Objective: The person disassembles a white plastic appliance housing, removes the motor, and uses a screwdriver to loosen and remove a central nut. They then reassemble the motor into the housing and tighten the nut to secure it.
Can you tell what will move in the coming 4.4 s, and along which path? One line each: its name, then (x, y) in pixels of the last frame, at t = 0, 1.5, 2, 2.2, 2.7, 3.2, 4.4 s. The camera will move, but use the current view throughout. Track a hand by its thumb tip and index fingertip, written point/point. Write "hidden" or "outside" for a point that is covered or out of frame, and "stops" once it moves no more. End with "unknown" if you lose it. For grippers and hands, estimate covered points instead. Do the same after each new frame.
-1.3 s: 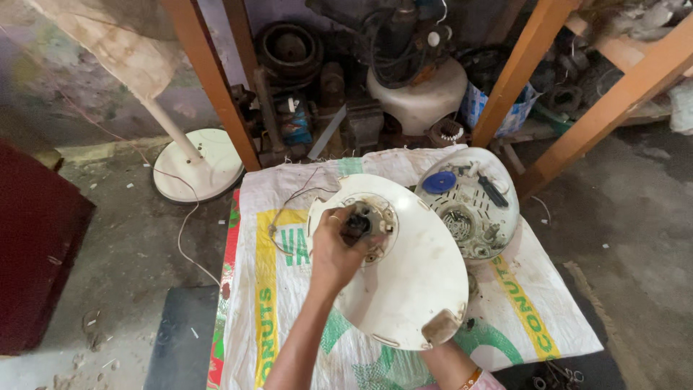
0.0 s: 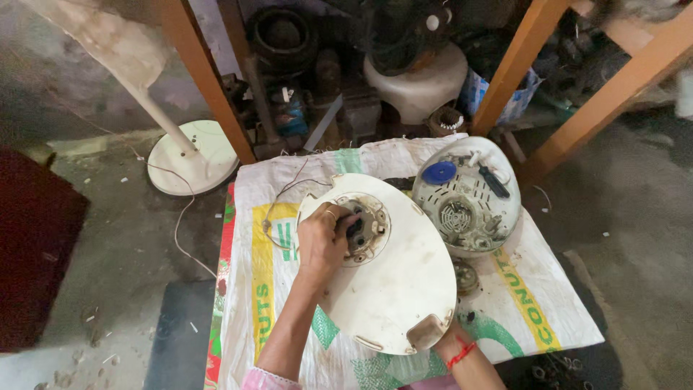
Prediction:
left hand: (354, 217)/(349, 214) (363, 222)/(360, 209) (376, 268)/(337, 197) (375, 271)/(344, 208) (374, 266)/(349, 209) (374, 267)/(339, 204) (319, 231)/(308, 208)
right hand: (420, 300)/(403, 294) (369, 232)/(360, 212) (361, 231)/(362, 220) (361, 229)/(361, 218) (362, 228)/(361, 219) (393, 201)/(388, 194) (395, 217)/(385, 199)

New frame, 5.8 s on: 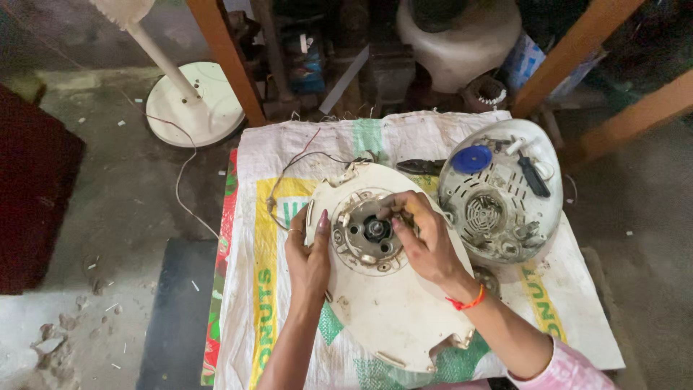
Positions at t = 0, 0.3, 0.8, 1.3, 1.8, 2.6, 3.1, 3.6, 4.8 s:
left hand: (324, 220)/(313, 207) (319, 224)/(307, 208) (316, 236)/(310, 212) (306, 227)/(307, 215) (308, 232)/(308, 215) (306, 229)/(306, 212) (298, 233)/(309, 213) (298, 231)/(313, 228) (299, 232)/(311, 211)
right hand: (396, 222)/(386, 210) (389, 213)/(376, 208) (398, 228)/(381, 211) (383, 225)/(381, 210) (378, 230)/(382, 224) (374, 224)/(380, 220) (417, 206)/(416, 191) (498, 192)/(496, 182) (485, 203)/(487, 187)

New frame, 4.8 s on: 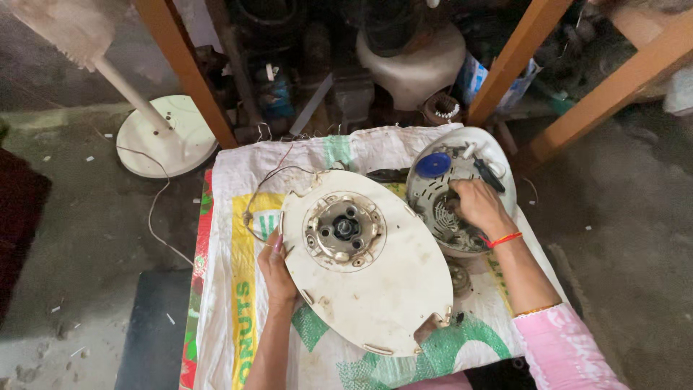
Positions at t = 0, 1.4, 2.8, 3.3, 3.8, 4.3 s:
right hand: (451, 205)/(452, 190) (373, 250)/(359, 240) (376, 249)/(369, 243) (376, 248)/(367, 246) (374, 250)/(368, 247) (367, 252)/(365, 244)

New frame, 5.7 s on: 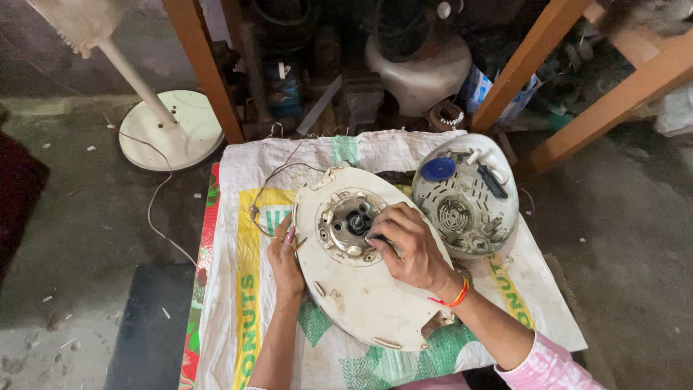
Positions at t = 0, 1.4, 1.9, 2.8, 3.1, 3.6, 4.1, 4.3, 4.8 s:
black-handled screwdriver: (489, 179) (489, 179) (488, 180) (494, 157) (406, 213) (387, 220) stops
left hand: (287, 238)/(292, 214) (310, 233)/(303, 206) stops
right hand: (373, 244)/(375, 237) (376, 253)/(377, 244) (495, 192)/(510, 172) (524, 155)/(528, 140) (435, 201)/(419, 184) (417, 212)/(391, 195) (413, 215)/(393, 194) (406, 214)/(392, 194) (407, 216)/(391, 196)

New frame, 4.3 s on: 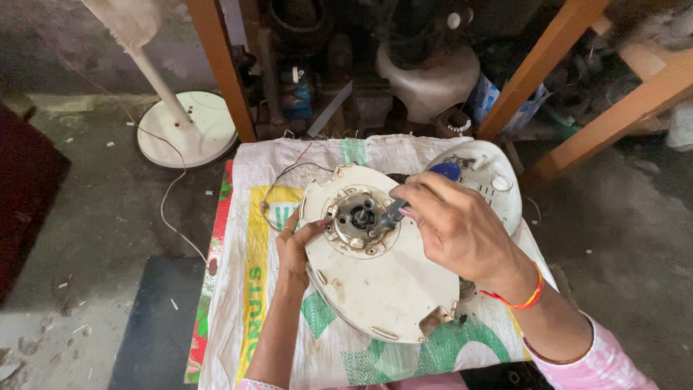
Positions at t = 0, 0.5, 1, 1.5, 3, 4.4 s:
right hand: (411, 212)/(399, 192) (412, 215)/(397, 194) (392, 220)/(391, 198) (374, 208)/(396, 202) (388, 221)/(389, 205) (395, 230)/(385, 216)

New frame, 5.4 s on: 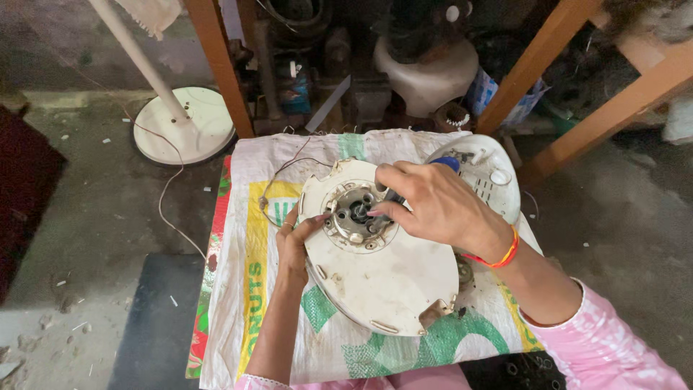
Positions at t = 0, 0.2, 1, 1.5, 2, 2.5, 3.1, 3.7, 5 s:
black-handled screwdriver: (388, 202) (390, 203) (399, 202) (398, 201) (398, 201) (399, 201) (393, 204) (394, 201) (417, 204)
left hand: (317, 221)/(309, 201) (318, 221)/(309, 200) (318, 221)/(310, 200) (319, 220)/(310, 199) (317, 221)/(309, 202) (317, 222)/(310, 201) (319, 222)/(277, 205) (375, 244)/(376, 220) (371, 240)/(365, 216)
right hand: (375, 212)/(384, 186) (368, 213)/(385, 186) (375, 206)/(402, 187) (389, 208)/(400, 175) (383, 206)/(406, 182) (383, 206)/(405, 182) (374, 216)/(398, 191) (372, 212)/(398, 188) (413, 200)/(434, 188)

